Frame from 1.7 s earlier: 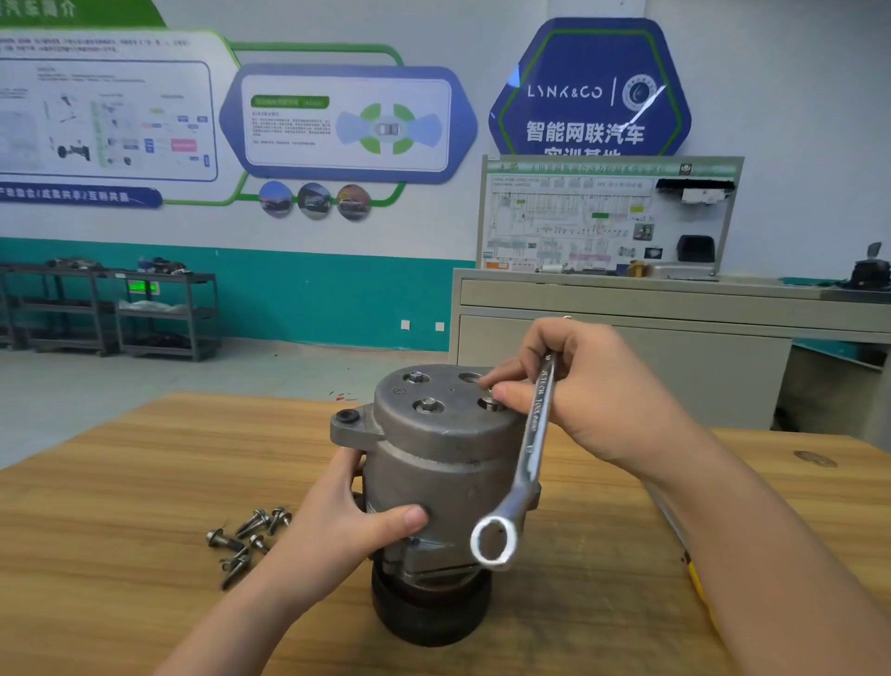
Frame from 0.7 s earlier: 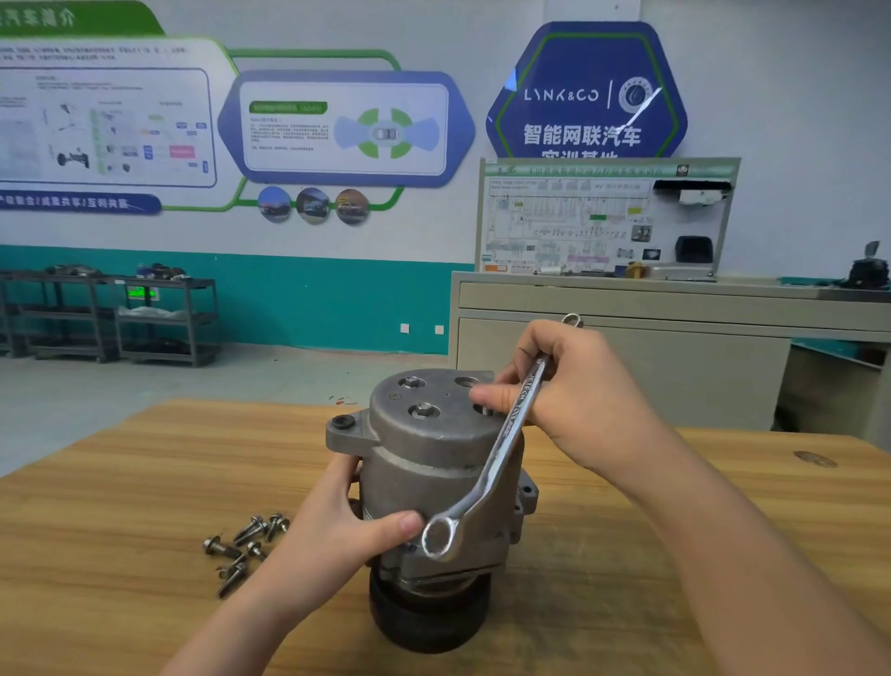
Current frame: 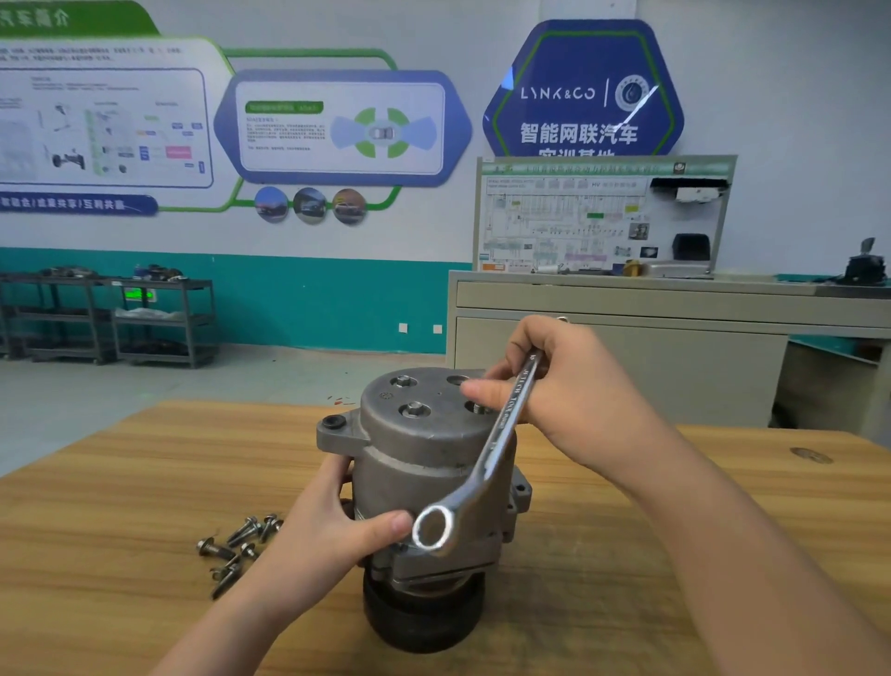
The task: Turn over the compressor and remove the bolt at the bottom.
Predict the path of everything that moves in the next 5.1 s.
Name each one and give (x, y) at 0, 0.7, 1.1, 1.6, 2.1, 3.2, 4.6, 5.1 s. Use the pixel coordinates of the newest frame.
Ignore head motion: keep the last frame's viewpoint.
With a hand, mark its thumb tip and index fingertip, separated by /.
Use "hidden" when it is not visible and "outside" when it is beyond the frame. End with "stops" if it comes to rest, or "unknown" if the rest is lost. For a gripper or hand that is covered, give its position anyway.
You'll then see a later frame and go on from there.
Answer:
silver offset ring wrench: (500, 432) (510, 426) (510, 425) (510, 432) (519, 439) (508, 433) (516, 423) (546, 477)
steel flange bolt: (476, 406) (478, 404) (479, 405) (478, 405) (476, 406) (482, 389) (459, 352) hidden
left hand: (419, 525)/(390, 433) (419, 527)/(388, 434) (413, 526)/(387, 436) (414, 522)/(389, 432) (420, 524)/(385, 436) (357, 490)/(382, 419) (483, 369)/(496, 376) (200, 525)/(196, 542)
right hand: (460, 387)/(506, 377) (459, 384)/(504, 375) (465, 387)/(509, 374) (473, 389)/(508, 377) (465, 400)/(504, 381) (447, 401)/(507, 370) (471, 341)/(527, 353) (459, 347)/(450, 395)

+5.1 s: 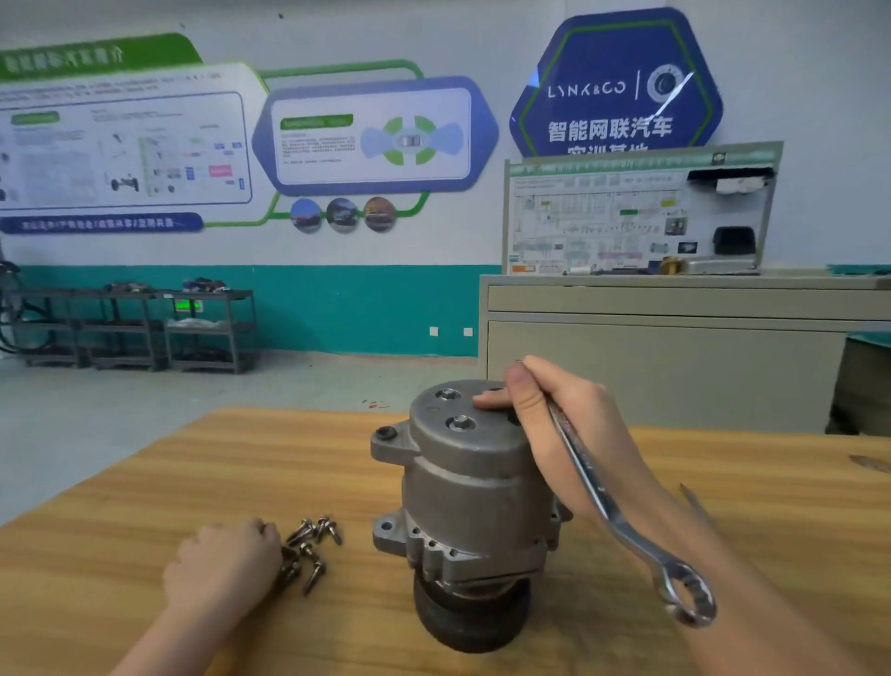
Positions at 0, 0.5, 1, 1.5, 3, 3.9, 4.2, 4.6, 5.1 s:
grey metal compressor: (473, 509) (472, 507) (475, 519) (498, 527) (480, 515) (464, 510) (458, 504) (465, 502) (467, 510)
silver offset ring wrench: (592, 488) (697, 435) (696, 405) (626, 436) (589, 376) (354, 393) (638, 462) (538, 367) (434, 347)
steel flange bolt: (461, 422) (461, 422) (461, 422) hidden (529, 409) (490, 409) (465, 408) (526, 418) (521, 417)
left hand: (262, 525)/(258, 540) (412, 382)/(444, 371) (456, 374)/(453, 349) (469, 407)/(472, 387) (481, 393)/(505, 383) (477, 509)/(448, 408) (441, 503)/(439, 419) (461, 499)/(454, 413) (459, 509)/(450, 412)
right hand: (505, 364)/(496, 409) (634, 330)/(579, 348) (543, 397)/(545, 389) (526, 403)/(516, 388) (602, 344)/(618, 354) (339, 397)/(381, 401) (604, 386)/(553, 455) (514, 354)/(543, 370) (448, 355)/(452, 357)

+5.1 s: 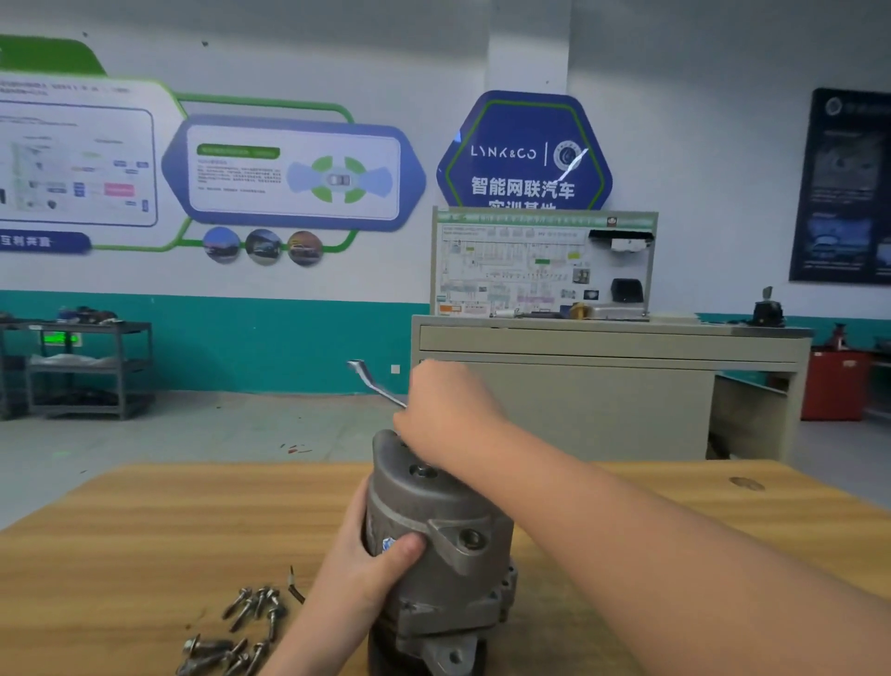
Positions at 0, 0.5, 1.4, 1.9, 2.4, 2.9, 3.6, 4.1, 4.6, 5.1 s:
grey metal compressor: (439, 565) (442, 574) (440, 574) (437, 578) (437, 573) (428, 581) (435, 572) stops
silver offset ring wrench: (397, 400) (624, 471) (635, 488) (368, 412) (595, 443) (326, 430) (465, 411) (551, 534) (434, 410) (615, 462)
left hand: (438, 566)/(412, 464) (435, 559)/(410, 469) (428, 548)/(406, 467) (429, 561)/(404, 473) (422, 552)/(402, 472) (408, 546)/(397, 478) (422, 555)/(407, 468) (419, 548)/(409, 476) (421, 555)/(404, 472) (429, 556)/(402, 469)
right hand: (410, 407)/(414, 409) (571, 414)/(560, 460) (567, 419)/(524, 470) (386, 414)/(391, 408) (551, 423)/(529, 448) (328, 435)/(358, 427) (451, 395)/(449, 425) (442, 462)/(470, 518) (412, 410)/(435, 424) (565, 413)/(532, 446)

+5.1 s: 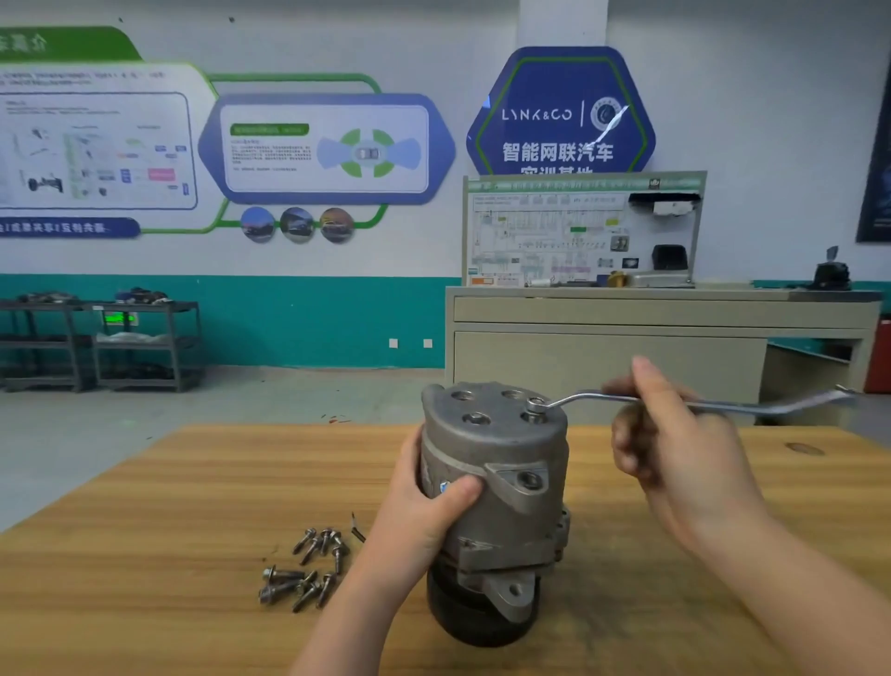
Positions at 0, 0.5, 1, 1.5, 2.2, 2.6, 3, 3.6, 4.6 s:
silver offset ring wrench: (682, 404) (444, 355) (700, 440) (495, 355) (676, 393) (489, 355) (552, 460) (533, 357) (547, 364)
right hand: (627, 358)/(592, 390) (428, 354)/(458, 356) (588, 368)/(570, 433) (470, 349)/(485, 373) (606, 358)/(580, 391) (464, 346)/(480, 369) (479, 444)/(503, 434) (499, 355)/(507, 371) (524, 352)/(526, 375)

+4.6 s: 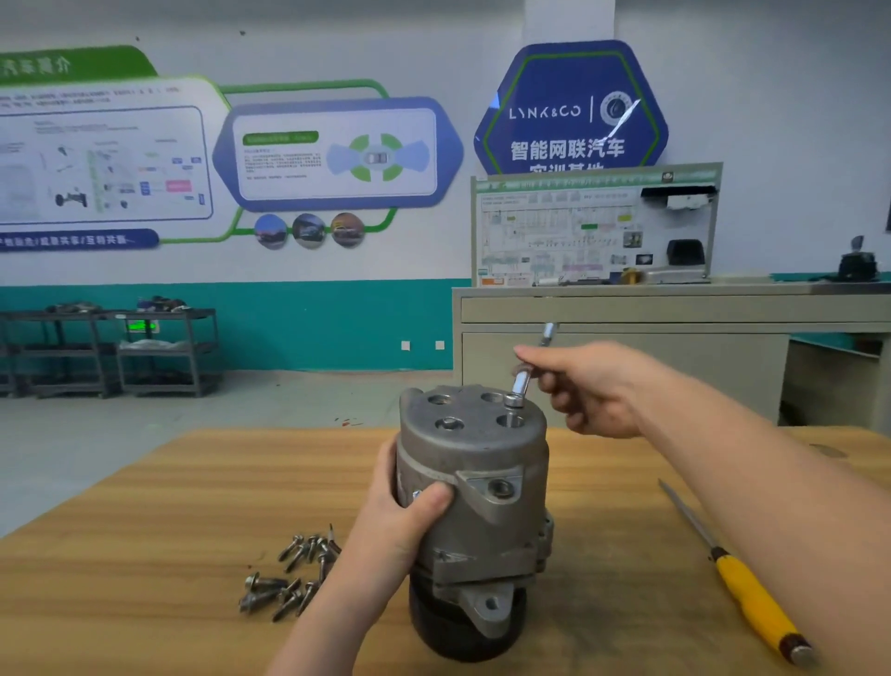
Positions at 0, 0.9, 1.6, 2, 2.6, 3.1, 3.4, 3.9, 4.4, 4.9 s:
grey metal compressor: (473, 518) (471, 520) (474, 522) (458, 525) (458, 525) (458, 525) (455, 537) (476, 527) stops
silver offset ring wrench: (529, 365) (685, 433) (666, 362) (657, 487) (585, 492) (536, 463) (475, 477) (669, 412) (648, 403) (589, 383)
steel flange bolt: (512, 410) (512, 409) (490, 392) (479, 384) hidden hidden hidden hidden hidden hidden
steel flange bolt: (448, 424) (448, 424) (448, 424) (448, 424) (448, 424) (448, 424) (477, 419) (513, 414) (511, 415) (508, 419)
left hand: (463, 503)/(434, 426) (456, 489)/(403, 407) (515, 399)/(514, 366) (493, 332)/(483, 344) (250, 521)/(248, 533) (325, 422)/(339, 405) (416, 397)/(421, 389) (561, 434)/(437, 358) (544, 451)/(446, 400) (540, 456)/(462, 400)
right hand: (505, 353)/(507, 377) (576, 376)/(554, 396) (571, 317)/(582, 336) (559, 385)/(563, 436) (491, 396)/(510, 451) (463, 390)/(494, 448) (441, 405)/(468, 445) (627, 349)/(597, 384) (661, 375)/(665, 381) (603, 379)/(594, 367)

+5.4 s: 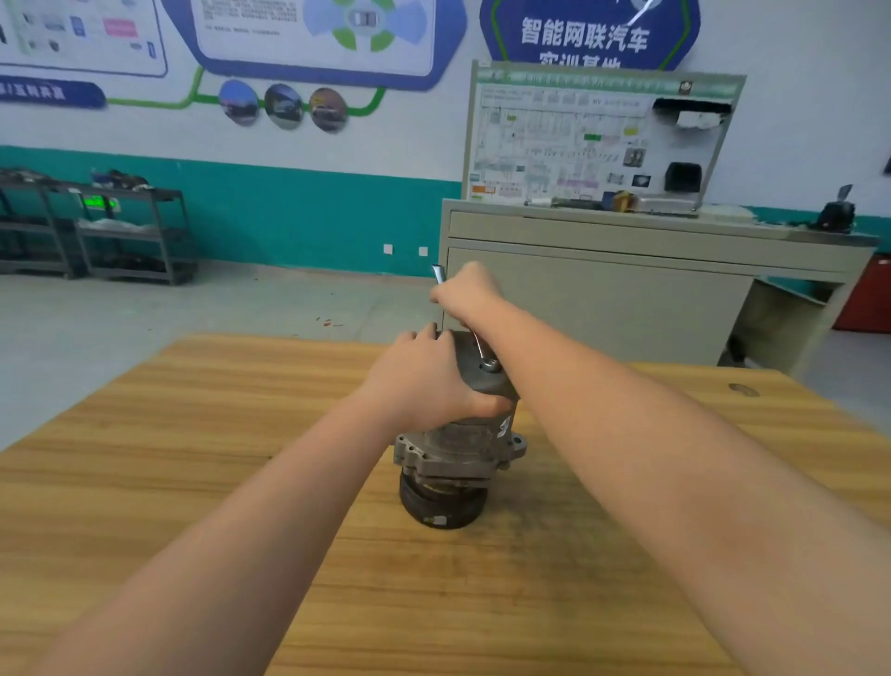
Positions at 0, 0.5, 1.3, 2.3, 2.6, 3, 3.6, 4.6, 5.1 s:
grey metal compressor: (454, 436) (445, 436) (456, 426) (456, 430) (449, 430) (441, 454) (452, 430) (450, 432) (438, 443)
silver offset ring wrench: (459, 309) (358, 365) (521, 324) (586, 350) (495, 321) (361, 373) (542, 329) (533, 323) (373, 375)
left hand: (512, 396)/(460, 349) (443, 463)/(405, 388) (399, 426)/(405, 401) (452, 473)/(396, 391) (447, 476)/(393, 400) (447, 478)/(387, 399) (453, 478)/(397, 407) (453, 488)/(393, 404) (451, 487)/(395, 408)
right hand: (434, 292)/(444, 292) (330, 364)/(366, 357) (508, 306)/(525, 321) (569, 335)/(553, 354) (480, 312)/(485, 328) (373, 369)/(404, 375) (519, 327)/(527, 333) (519, 319)/(518, 333) (403, 343)/(418, 349)

